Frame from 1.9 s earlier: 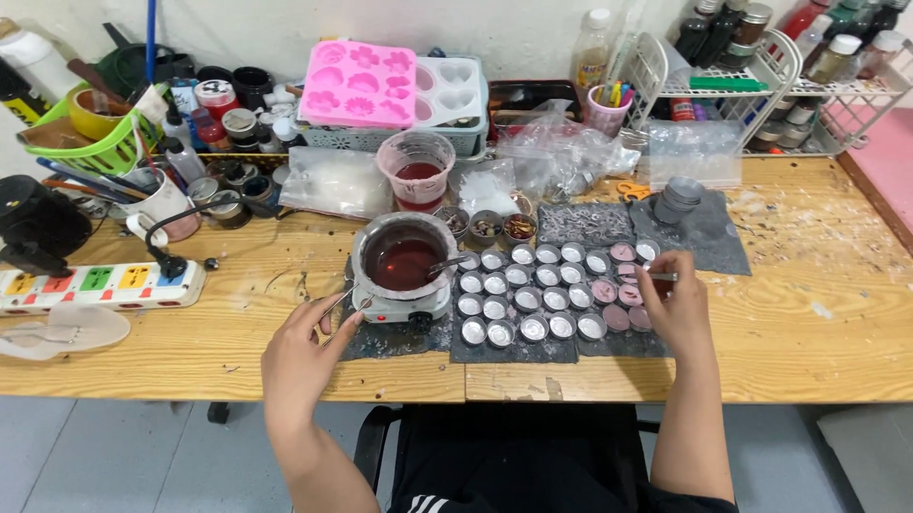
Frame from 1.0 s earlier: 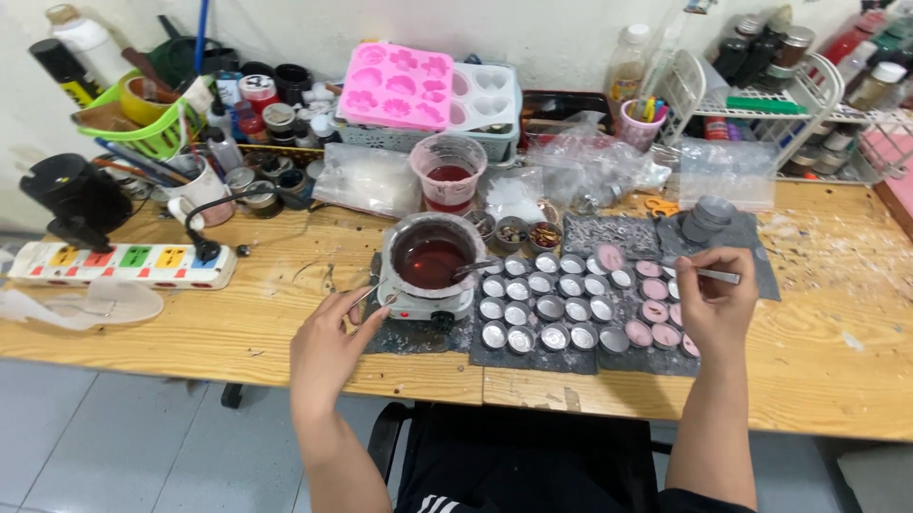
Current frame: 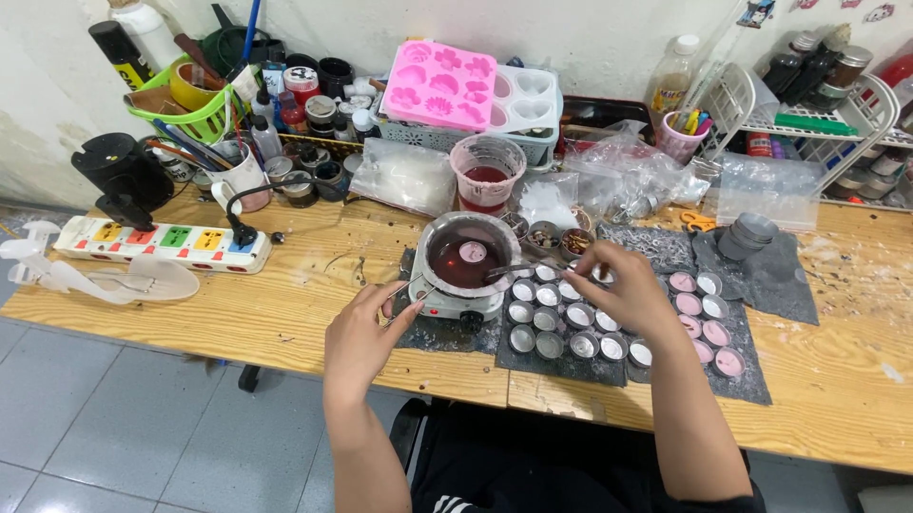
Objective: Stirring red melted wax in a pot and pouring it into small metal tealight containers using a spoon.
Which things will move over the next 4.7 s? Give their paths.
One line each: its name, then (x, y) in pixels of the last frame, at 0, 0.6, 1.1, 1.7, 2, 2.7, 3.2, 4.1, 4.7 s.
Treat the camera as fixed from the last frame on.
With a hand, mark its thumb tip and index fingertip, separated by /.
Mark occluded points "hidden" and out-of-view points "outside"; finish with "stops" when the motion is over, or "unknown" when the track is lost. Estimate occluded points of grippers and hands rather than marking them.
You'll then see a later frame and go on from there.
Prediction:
metal spoon: (511, 268) (511, 268) (511, 268) (503, 222) (506, 227) (484, 260) (489, 238) (485, 249) (492, 242)
metal tweezers: (559, 266) (577, 306) (573, 329) stops
right hand: (567, 275)/(584, 274) (578, 316)/(587, 321) (514, 271)/(518, 241) (540, 201)/(528, 209) (529, 226)/(528, 224) (490, 273)/(494, 265) (504, 253)/(505, 244) (511, 251)/(505, 242) (515, 247)/(515, 238)

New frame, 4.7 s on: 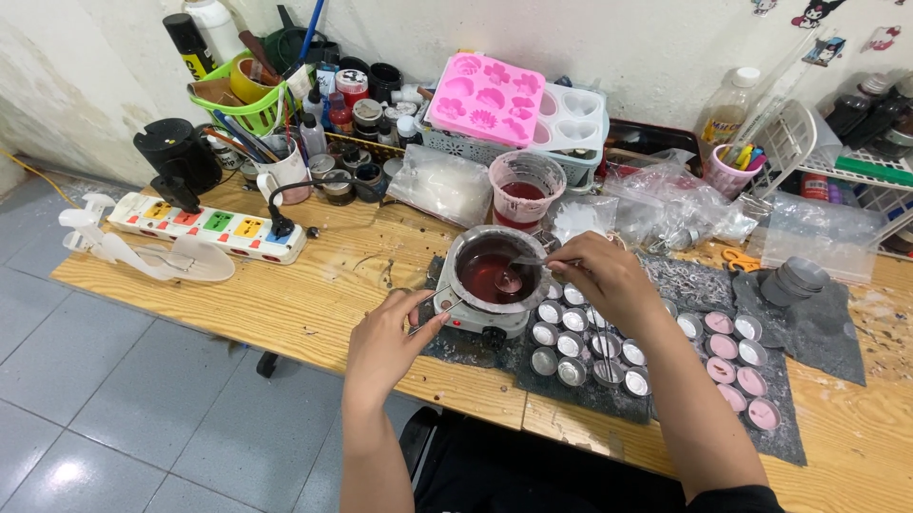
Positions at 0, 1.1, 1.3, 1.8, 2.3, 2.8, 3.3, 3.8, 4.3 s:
metal spoon: (528, 262) (520, 266) (508, 264) (510, 266) (510, 268) (507, 267) (506, 266) (509, 267) (514, 274)
right hand: (552, 269)/(552, 260) (538, 274)/(539, 269) (529, 277)/(529, 270) stops

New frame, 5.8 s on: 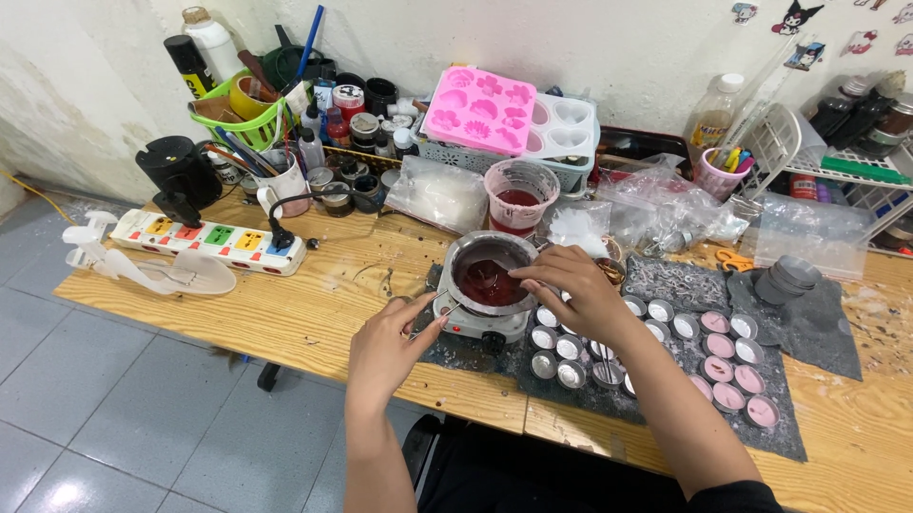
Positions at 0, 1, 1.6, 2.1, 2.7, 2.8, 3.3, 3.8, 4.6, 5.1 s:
metal spoon: (504, 268) (515, 263) (515, 267) (527, 270) (525, 269) (524, 270) (518, 274) stops
right hand: (527, 285)/(517, 274) (531, 279)/(528, 270) (531, 279)/(529, 273) (550, 256)/(542, 261) (541, 268)/(538, 266) (542, 269)/(538, 268) (531, 284)/(530, 279) (533, 280)/(533, 275) stops

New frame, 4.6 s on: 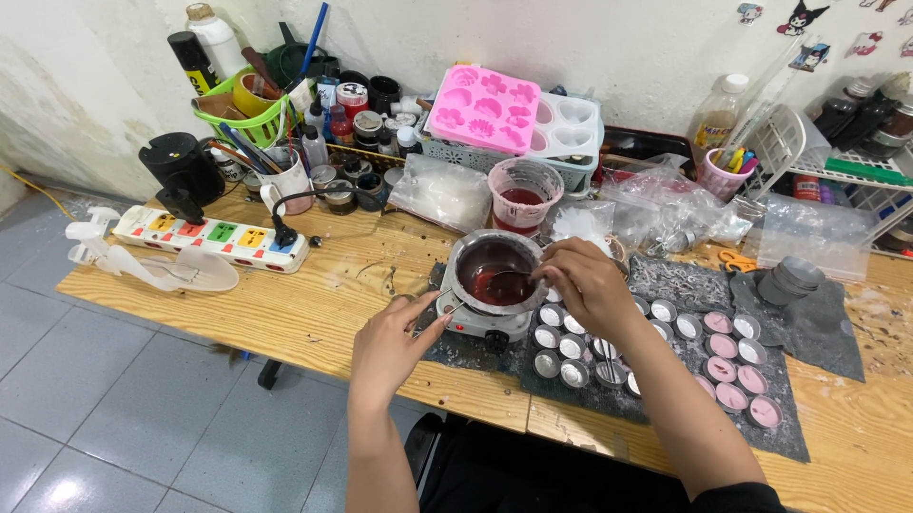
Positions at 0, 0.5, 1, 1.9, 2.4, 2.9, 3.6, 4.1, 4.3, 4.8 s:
metal spoon: (524, 275) (519, 277) (530, 264) (545, 243) (527, 266) (517, 278) (484, 259) (496, 251) (520, 255) (529, 259)
left hand: (449, 319)/(436, 294) (448, 319)/(436, 296) (454, 308)/(434, 283) (448, 311)/(428, 286) (453, 336)/(428, 310) (472, 343)/(438, 304) (480, 337)/(455, 306) (461, 306)/(442, 286) stops
right hand: (542, 272)/(538, 273) (539, 274)/(534, 272) (547, 260)/(546, 264) (567, 243)/(562, 244) (531, 263)/(536, 264) (519, 233)/(529, 239) (477, 217)/(493, 228) (535, 258)/(512, 244) (564, 269)/(535, 257) (561, 260)/(540, 250)

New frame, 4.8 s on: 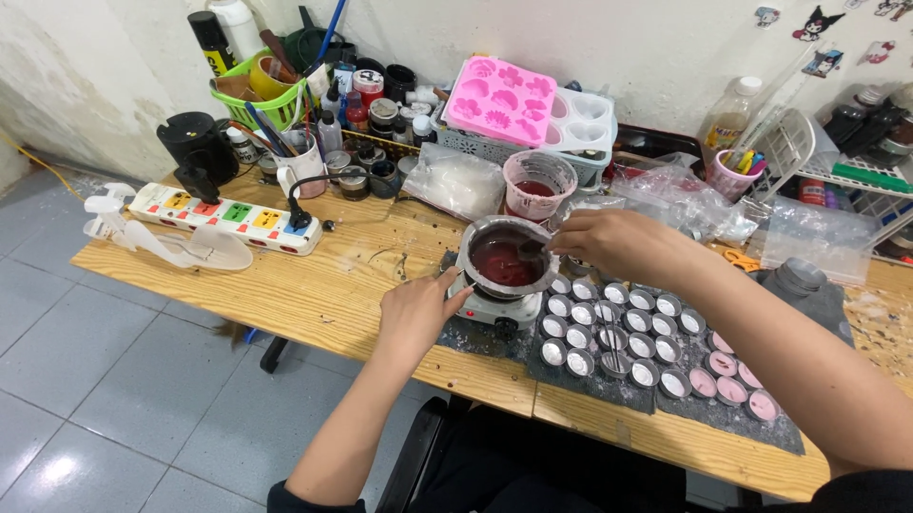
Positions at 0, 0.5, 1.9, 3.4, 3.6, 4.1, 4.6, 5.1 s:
metal spoon: (539, 251) (536, 252) (533, 236) (532, 254) (539, 260) (541, 231) (506, 238) (502, 232)
left hand: (469, 293)/(451, 271) (471, 293)/(451, 270) (471, 293)/(451, 269) (471, 292)/(452, 269) (472, 295)/(453, 269) (462, 285)/(447, 256) (442, 258)/(457, 237) (440, 256)/(458, 235)
right hand: (571, 253)/(550, 242) (565, 261)/(544, 248) (555, 248)/(538, 235) (544, 265)/(540, 253) (539, 251)/(544, 262) (568, 214)/(560, 221) (516, 231)/(518, 225) (521, 245)/(513, 239)

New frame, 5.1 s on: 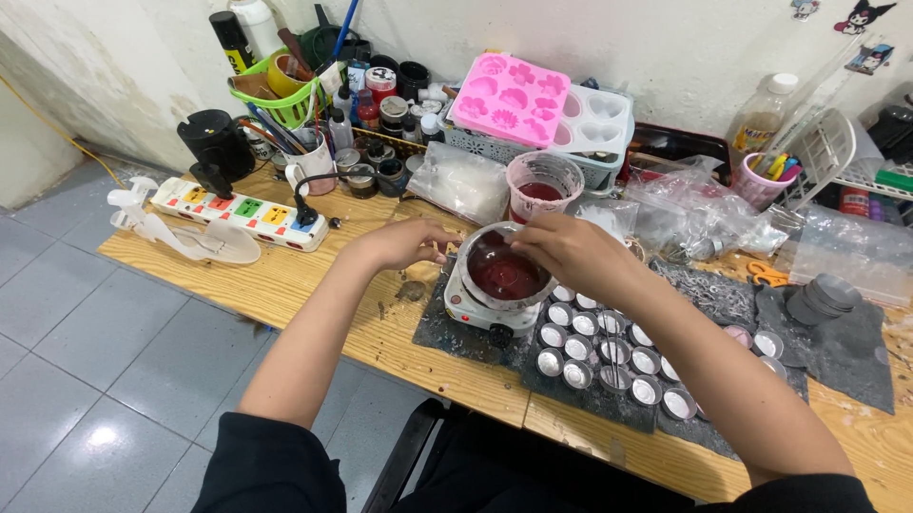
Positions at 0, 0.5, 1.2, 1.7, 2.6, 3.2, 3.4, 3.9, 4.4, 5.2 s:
metal spoon: (502, 242) (547, 273) (546, 254) (544, 276) (536, 299) stops
metal tweezers: (613, 355) (613, 355) (613, 355) (613, 355) (613, 355) (633, 355) (643, 302) (521, 259) (517, 259) (544, 250)
left hand: (442, 261)/(462, 240) (445, 280)/(455, 252) (458, 310)/(445, 282) (459, 313)/(452, 285) stops
right hand: (518, 257)/(511, 250) (556, 253)/(553, 261) (561, 258)/(560, 255) (565, 264)/(554, 267) (629, 300)/(637, 296) (629, 338)/(639, 347) (644, 301)/(640, 294) (534, 263)/(537, 255) (531, 265)/(537, 259) (554, 259)/(562, 250)

